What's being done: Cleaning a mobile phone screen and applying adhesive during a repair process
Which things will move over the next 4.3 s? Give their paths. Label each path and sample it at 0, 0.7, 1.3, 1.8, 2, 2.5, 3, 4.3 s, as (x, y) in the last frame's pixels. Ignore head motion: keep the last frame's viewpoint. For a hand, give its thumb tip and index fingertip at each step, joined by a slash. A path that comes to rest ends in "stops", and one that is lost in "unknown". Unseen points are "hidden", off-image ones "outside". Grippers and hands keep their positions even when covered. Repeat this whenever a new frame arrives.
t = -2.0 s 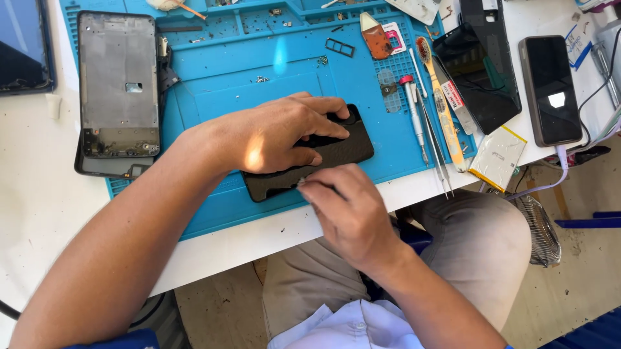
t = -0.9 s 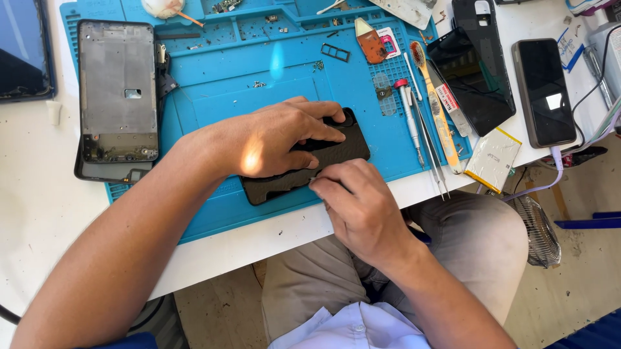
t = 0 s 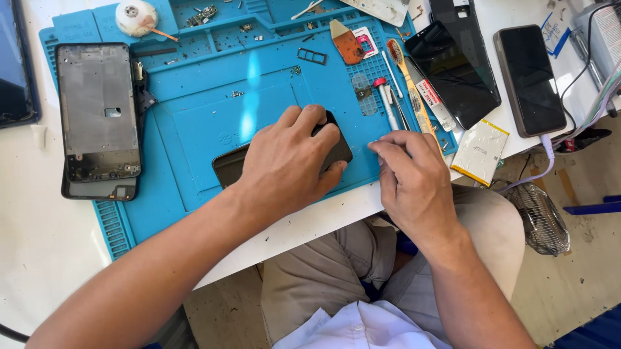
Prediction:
black smartphone: (282, 158) (285, 158) (286, 163) (285, 163) (285, 163) (285, 165) (290, 163) (311, 199)
small crumpled white wipe: (374, 146) (395, 151) (378, 151) (378, 151) (375, 150) (397, 171) (381, 161) (389, 149)
left hand: (346, 166)/(329, 139) (339, 134)/(320, 139) (315, 130)/(317, 142) (317, 156)/(318, 140) (317, 161)/(312, 105) (318, 158)/(303, 125) (323, 145)/(315, 125) (346, 168)/(337, 157)
right hand: (390, 153)/(371, 143) (391, 169)/(369, 145) (321, 221)/(323, 159) (368, 181)/(380, 143) (379, 166)/(375, 140) (407, 165)/(401, 147) (386, 163)/(402, 146) (402, 142)/(394, 136)

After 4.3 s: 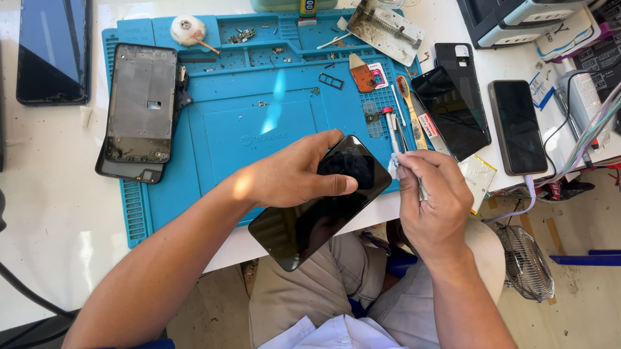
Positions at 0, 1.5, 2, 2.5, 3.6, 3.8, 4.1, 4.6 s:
black smartphone: (320, 203) (320, 163) (326, 169) (338, 177) (331, 198) (325, 201) (325, 201) (323, 194)
small crumpled white wipe: (395, 164) hidden hidden hidden (351, 135) (328, 134) (351, 155) (397, 186)
left hand: (355, 178)/(348, 169) (344, 128)/(336, 122) (347, 167)/(335, 159) (347, 191)/(357, 175) (351, 179)/(346, 188) (353, 177)/(358, 179) (359, 176)/(350, 182) (354, 169)/(340, 179)

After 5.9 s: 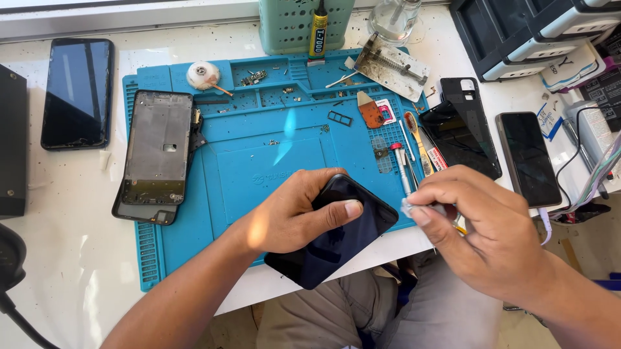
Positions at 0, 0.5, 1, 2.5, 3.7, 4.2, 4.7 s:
black smartphone: (331, 233) (331, 250) (333, 231) (330, 229) (331, 228) (332, 224) (329, 186)
small crumpled white wipe: (411, 207) (352, 196) (416, 200) hidden (349, 258) (382, 178) (373, 170)
left hand: (359, 206)/(337, 211) (373, 225)/(369, 228) (352, 184)/(338, 198) (351, 181)/(340, 197) (340, 168)/(341, 181) (343, 164)/(338, 181) (310, 151)/(315, 161)
right hand: (416, 210)/(410, 201) (360, 195)/(357, 191) (420, 201)/(417, 190) (352, 237)/(341, 237) (365, 268)/(349, 261) (388, 194)/(380, 182) (315, 233)/(362, 164)

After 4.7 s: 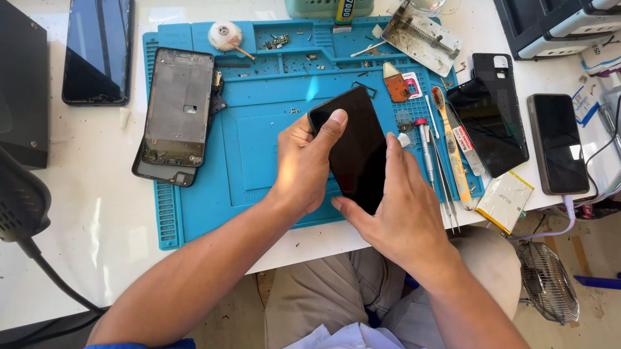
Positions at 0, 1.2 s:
right hand: (338, 202)/(391, 133) (339, 189)/(396, 136)

